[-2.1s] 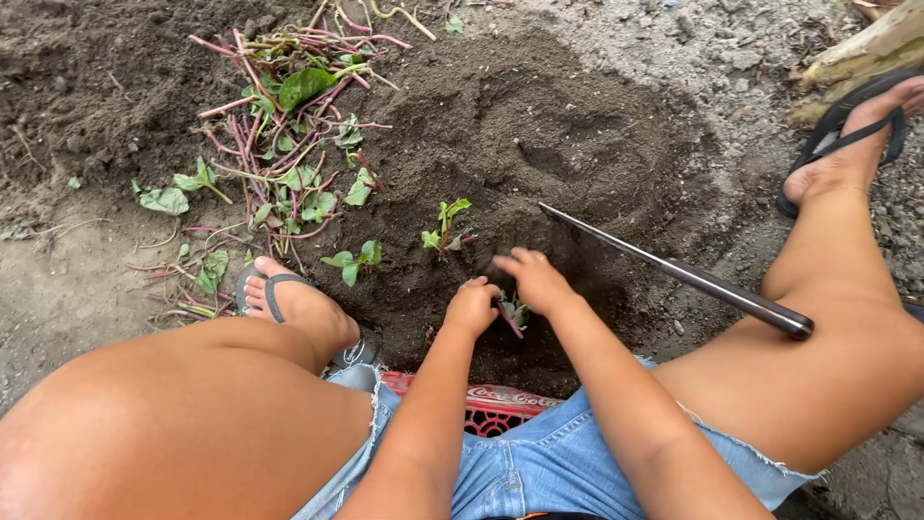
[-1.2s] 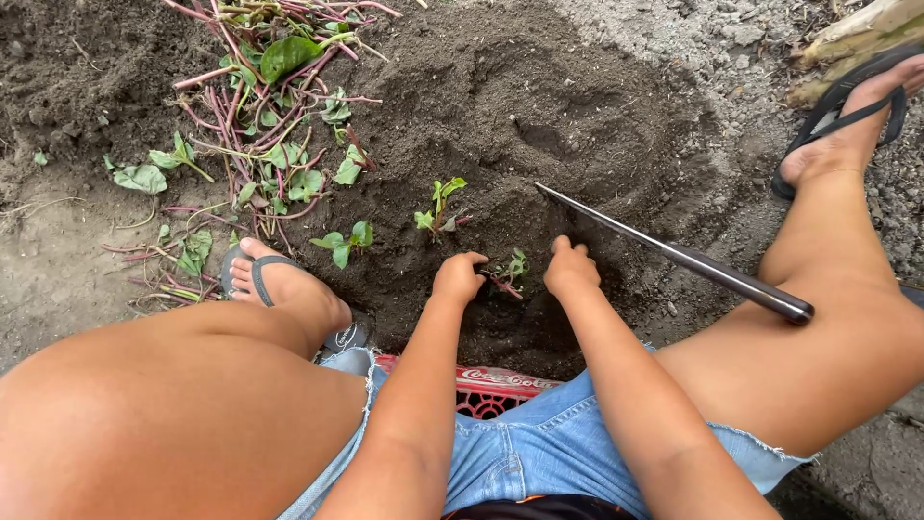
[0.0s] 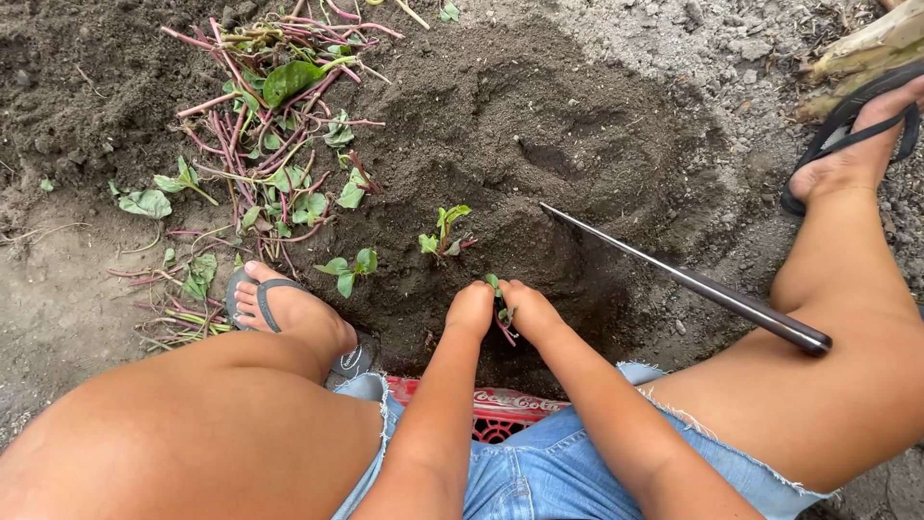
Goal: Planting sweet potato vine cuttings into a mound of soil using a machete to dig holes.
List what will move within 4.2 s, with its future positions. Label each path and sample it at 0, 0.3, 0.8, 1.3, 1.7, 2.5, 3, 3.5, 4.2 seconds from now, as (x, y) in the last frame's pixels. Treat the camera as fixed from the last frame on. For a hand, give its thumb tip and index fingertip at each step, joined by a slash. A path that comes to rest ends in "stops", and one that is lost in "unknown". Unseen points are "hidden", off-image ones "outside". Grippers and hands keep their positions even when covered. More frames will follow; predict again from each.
machete with dark handle: (687, 277) (687, 277) (678, 277) (667, 325) (622, 346) (633, 355) (616, 353) (650, 354) (640, 339)
left hand: (479, 300)/(484, 302) (480, 309)/(487, 301) (490, 290)/(494, 286) (512, 296)/(508, 290) (515, 296)/(509, 287) (500, 289)/(499, 278) (506, 289)/(507, 291) (514, 294)/(505, 295) (516, 295)/(505, 302)
right hand: (510, 305)/(496, 287) (529, 300)/(526, 285) (649, 271)/(652, 255) (654, 328)/(647, 294) (603, 332)/(593, 316) (608, 345)/(609, 324) (587, 345)/(587, 324) (617, 345)/(612, 324) (610, 323)/(609, 299)

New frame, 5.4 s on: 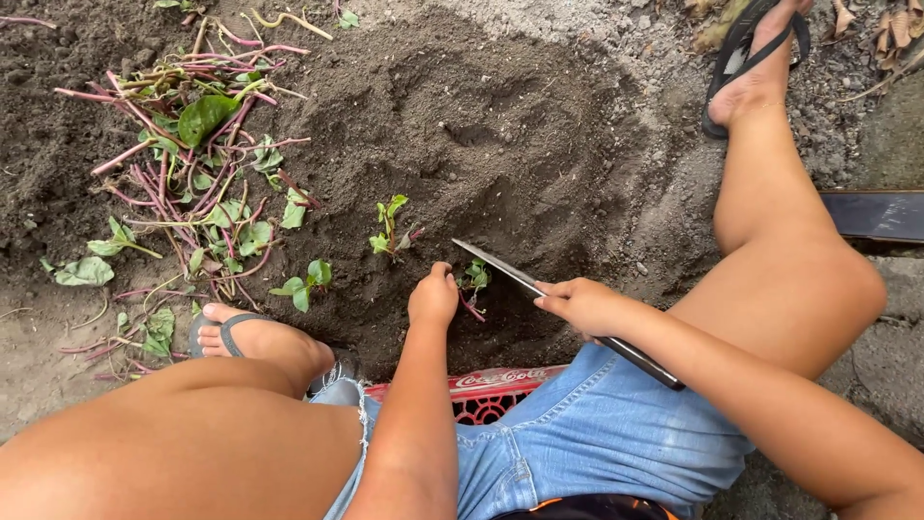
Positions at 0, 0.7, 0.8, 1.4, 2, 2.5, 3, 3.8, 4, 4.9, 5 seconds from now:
machete with dark handle: (567, 309) (571, 302) (581, 288) (643, 205) (637, 197) stops
long leafy vine cutting with curved stem: hidden hidden hidden hidden hidden hidden (229, 253) (202, 232) (147, 221) (170, 168) (200, 169)
left hand: (447, 277)/(446, 274) (447, 278)/(448, 275) (449, 278)/(448, 276) (467, 247)/(469, 234) (376, 62)/(384, 34) (248, 257)/(250, 249) (255, 270)/(259, 267) (185, 237)/(180, 242) (133, 233)/(128, 233) (103, 160)/(110, 116) (157, 166)/(166, 123)
right hand: (540, 302)/(539, 295) (550, 297)/(545, 283) (559, 287)/(555, 271) (623, 210)/(596, 192) (562, 179)/(572, 130) (421, 207)/(384, 169) (300, 276)/(271, 246) (348, 254)/(326, 229) (352, 256)/(326, 227) (339, 240)/(346, 140) (338, 238)/(336, 146)

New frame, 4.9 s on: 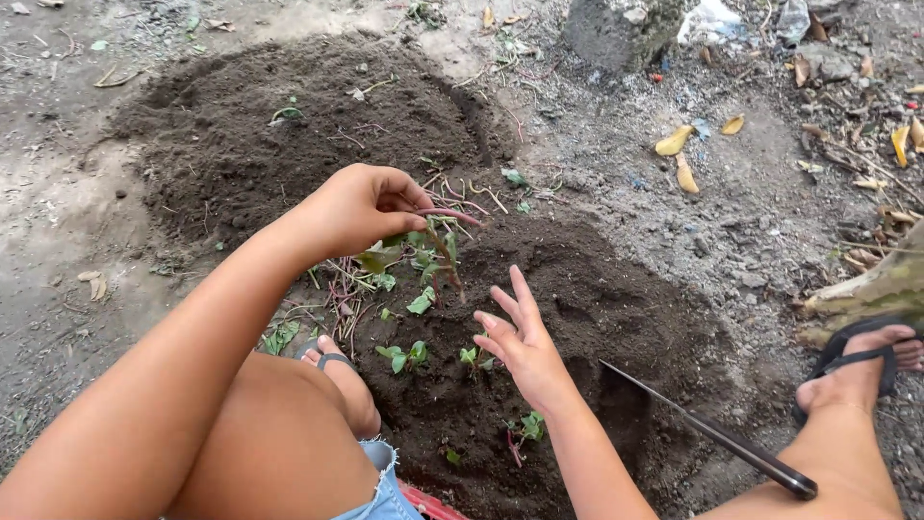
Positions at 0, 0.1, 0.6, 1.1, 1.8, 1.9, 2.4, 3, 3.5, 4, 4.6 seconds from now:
long leafy vine cutting with curved stem: (436, 241) (453, 248) (481, 264) (498, 265) (504, 273) (505, 274) (510, 275) (511, 276) (510, 274) (549, 256) (545, 261)
small sprig with pale green leaves: hidden hidden hidden (550, 250) (530, 257) (525, 261) (539, 281) (587, 290) stops
left hand: (417, 225)/(429, 210) (440, 238)/(452, 223) (470, 251)/(482, 235) (467, 243)/(480, 227) (487, 252)/(500, 241) (488, 252)/(501, 241) (498, 251)/(510, 242) (504, 252)/(515, 244) (506, 244)/(516, 236) (509, 252)/(515, 252) (519, 260)/(522, 262)
right hand: (486, 318)/(514, 269) (485, 317)/(505, 270) (493, 313)/(508, 272) (549, 290)/(537, 287) (527, 306)/(518, 303) (523, 312)/(519, 306) (547, 296)/(546, 292) (526, 308)/(519, 282) (513, 320)/(508, 311) (566, 293)/(559, 288) (541, 304)/(538, 301)

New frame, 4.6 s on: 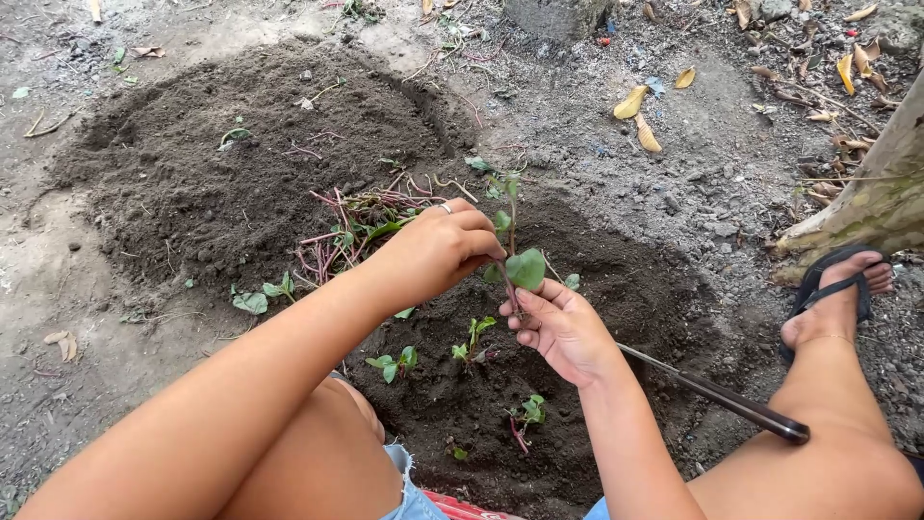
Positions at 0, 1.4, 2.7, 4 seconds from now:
long leafy vine cutting with curved stem: (514, 253) (499, 255) (493, 274) (495, 237)
left hand: (487, 257)/(491, 258) (501, 269)/(503, 256) (513, 308)/(534, 251) (510, 281)/(513, 254)
right hand: (518, 295)/(514, 293) (526, 288)/(535, 282) (534, 278)/(539, 259) (520, 283)/(522, 276)

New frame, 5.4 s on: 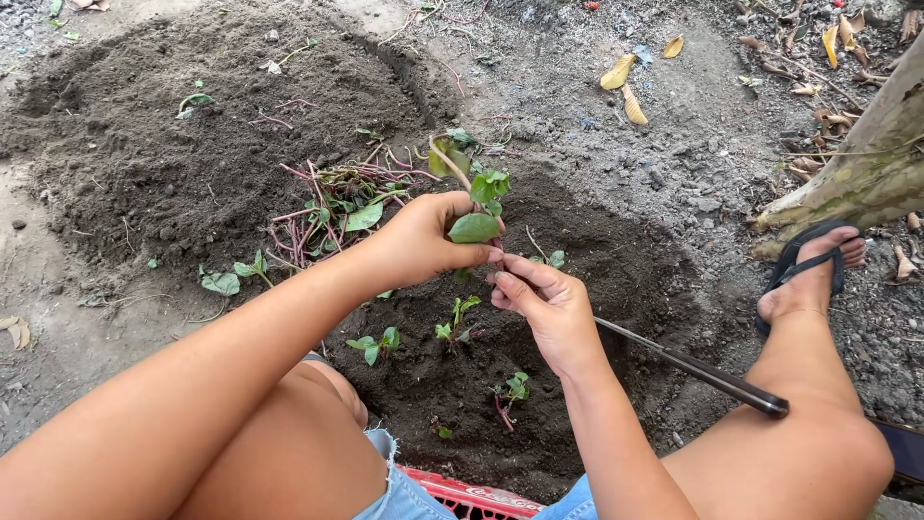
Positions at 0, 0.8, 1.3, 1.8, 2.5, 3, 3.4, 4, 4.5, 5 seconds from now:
long leafy vine cutting with curved stem: (478, 207) (475, 211) (482, 209) (564, 258) (537, 339) (538, 359) (540, 361) stops
left hand: (496, 257)/(498, 228) (505, 273)/(499, 264) (518, 241)/(515, 213) (576, 287)/(579, 265) (525, 356)/(531, 348) (525, 364)/(535, 360) (525, 370)/(537, 363) (526, 366)/(531, 360) (518, 365)/(534, 337) (536, 373)/(537, 364)
right hand: (503, 276)/(501, 259) (516, 264)/(516, 246) (527, 263)/(523, 248) (574, 297)/(573, 285) (572, 352)/(583, 322) (559, 353)/(551, 316) (549, 380)/(534, 350) (544, 370)/(544, 361) (547, 371)/(549, 362) (570, 359)/(557, 344)

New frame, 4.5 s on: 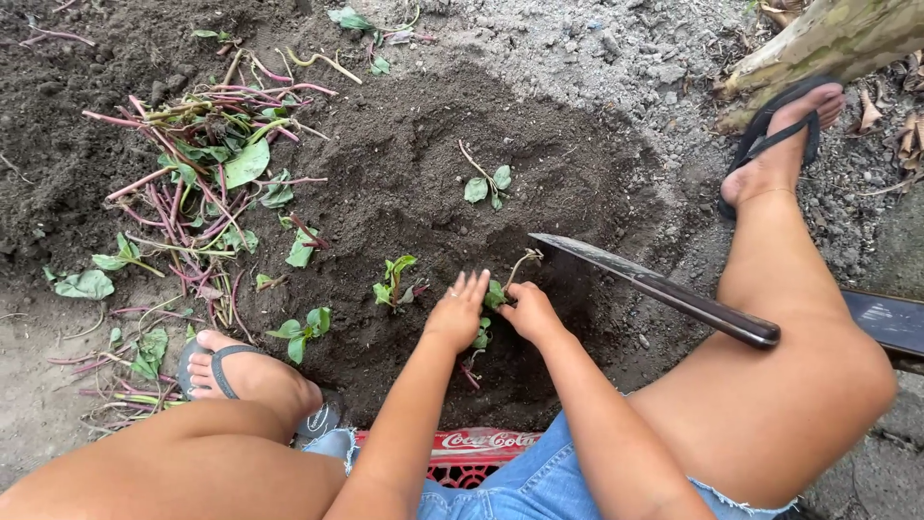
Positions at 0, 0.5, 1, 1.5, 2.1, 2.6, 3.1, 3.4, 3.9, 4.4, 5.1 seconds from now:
machete with dark handle: (655, 285) (655, 285) (655, 285) (655, 285) (655, 285) (655, 278) (546, 315) (528, 298) (521, 320) (522, 299) (529, 286)
left hand: (473, 310)/(486, 275) (495, 306)/(494, 295) (483, 300)/(497, 288) (485, 299)/(490, 292) (476, 306)/(489, 299) (464, 321)/(469, 304) (444, 329)/(448, 291) stops
right hand: (505, 309)/(506, 297) (528, 292)/(512, 276) (503, 323)/(502, 287) (513, 317)/(505, 294) (530, 271)/(535, 244) (638, 274)/(624, 257) (544, 311)/(537, 288) (504, 291)/(506, 280) (514, 313)/(514, 305) (522, 293)/(520, 282) (524, 271)/(528, 261)

